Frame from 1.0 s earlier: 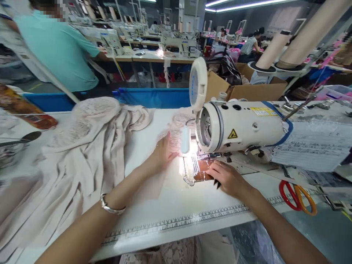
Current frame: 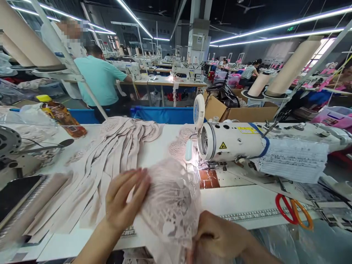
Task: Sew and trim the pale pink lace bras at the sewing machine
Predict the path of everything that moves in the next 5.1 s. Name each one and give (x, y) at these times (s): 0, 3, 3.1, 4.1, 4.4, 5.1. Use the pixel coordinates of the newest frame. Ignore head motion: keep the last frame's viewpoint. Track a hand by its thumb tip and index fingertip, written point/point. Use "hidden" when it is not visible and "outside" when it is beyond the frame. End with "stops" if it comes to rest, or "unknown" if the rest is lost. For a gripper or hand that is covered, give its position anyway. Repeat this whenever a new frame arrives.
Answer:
pale pink lace bra: (168, 202) (187, 201) (190, 202) (206, 202) (206, 203) (207, 206)
small black thread snips: hidden (205, 215) (208, 211) (210, 175) (208, 175) (205, 182)
right hand: (192, 237)/outside (201, 218)/(202, 222) (206, 214)/(207, 219) (205, 173)/(206, 172) (206, 175)/(205, 174) (206, 176)/(203, 177)

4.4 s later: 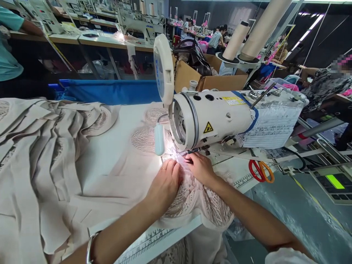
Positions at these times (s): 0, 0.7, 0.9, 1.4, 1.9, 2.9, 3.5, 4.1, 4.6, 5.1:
pale pink lace bra: (190, 194) (192, 197) (193, 195) (193, 196) (193, 195) (186, 192) (187, 183) (187, 179) (186, 176) (186, 173)
small black thread snips: (188, 161) (186, 170) (185, 173) (184, 171) (187, 167) (198, 182) (192, 173) (191, 170) (192, 168) (192, 165)
left hand: (179, 174)/(181, 167) (184, 179)/(182, 169) (183, 179)/(183, 166) (184, 178)/(180, 161) (183, 181)/(182, 167) (180, 183)/(180, 178) (186, 181)/(185, 177) (183, 181)/(183, 170) (182, 180)/(181, 166) (182, 178)/(180, 165)
right hand: (186, 161)/(184, 160) (186, 164)/(183, 164) (185, 164)/(179, 159) (186, 166)/(178, 156) (190, 166)/(185, 160) (195, 177)/(196, 180) (196, 172)/(182, 159) (194, 169)/(181, 160) (193, 166)/(179, 161) (193, 163)/(182, 161)

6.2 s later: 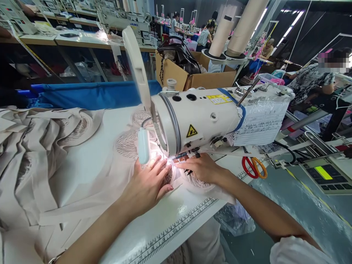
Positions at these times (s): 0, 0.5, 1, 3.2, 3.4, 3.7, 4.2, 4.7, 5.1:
pale pink lace bra: (131, 139) (131, 139) (81, 137) outside outside outside outside outside outside
small black thread snips: (188, 172) (187, 164) (171, 211) outside (222, 239) (217, 229) outside outside outside
left hand: (170, 180)/(170, 167) (160, 165)/(163, 160) (27, 123)/(73, 123) unknown
right hand: (192, 166)/(175, 167) (187, 162)/(181, 158) (157, 218)/(162, 229) outside outside/(219, 263) (217, 253)/(219, 244) outside outside outside

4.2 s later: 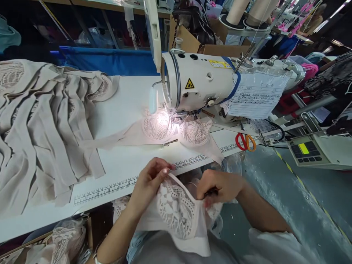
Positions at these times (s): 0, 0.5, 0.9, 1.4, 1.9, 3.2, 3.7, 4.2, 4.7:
pale pink lace bra: (181, 213) (188, 197) (182, 208) (172, 196) (172, 195) (186, 195) stops
small black thread snips: (212, 192) (204, 198) (207, 197) (212, 179) (210, 172) (204, 174) (203, 179) (205, 173) (199, 175)
left hand: (169, 169)/(165, 173) (187, 199)/(189, 195) (167, 196)/(166, 198) (151, 190)/(148, 193) (149, 189)/(147, 192) (179, 190)/(173, 202) (190, 191)/(187, 185) (190, 181)/(191, 185) (190, 184)/(190, 192)
right hand: (202, 209)/(205, 209) (191, 199)/(190, 205) (197, 198)/(198, 202) (198, 179)/(205, 183) (197, 175)/(200, 178) (191, 180)/(198, 180) (187, 187)/(195, 181) (201, 169)/(196, 180) (186, 183)/(187, 178)

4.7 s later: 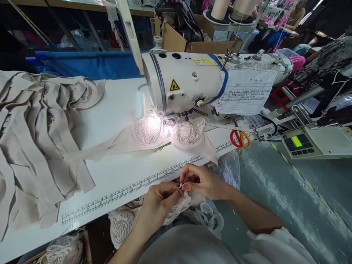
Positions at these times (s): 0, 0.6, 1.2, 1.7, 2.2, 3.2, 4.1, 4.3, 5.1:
pale pink lace bra: (181, 203) (178, 204) (173, 230) (170, 204) (160, 174) stops
pale pink lace bra: (169, 133) (169, 133) (169, 133) (169, 133) (168, 132) (163, 133) (166, 132) (164, 130) (161, 134)
small black thread snips: (194, 179) (201, 194) (231, 204) (188, 189) (185, 123) (179, 135) (179, 133) (179, 136) (176, 138)
left hand: (186, 189)/(186, 198) (178, 185)/(180, 191) unknown
right hand: (180, 190)/(183, 183) (192, 209)/(202, 205) (217, 228)/(219, 223) (194, 186)/(192, 190) (179, 123)/(183, 123) (183, 133)/(169, 130) (180, 133)/(173, 130) (183, 132)/(169, 130) (179, 135)/(167, 131)

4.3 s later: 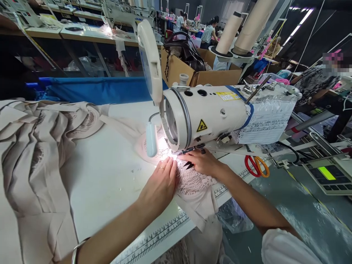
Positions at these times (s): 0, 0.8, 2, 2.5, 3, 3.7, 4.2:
pale pink lace bra: (176, 163) (173, 169) (162, 168) (159, 163) (157, 159) (155, 156) (153, 155)
left hand: (176, 176)/(177, 162) (173, 171)/(180, 164) (168, 168)/(175, 165) (167, 169)/(176, 164) (169, 169)/(175, 166) (166, 173)/(178, 167) (164, 169)/(175, 162)
right hand: (193, 160)/(178, 158) (189, 163)/(176, 159) (189, 162)/(178, 164) (189, 163)/(178, 166) (190, 162)/(179, 167) (186, 164)/(179, 167) (192, 163)/(179, 166)

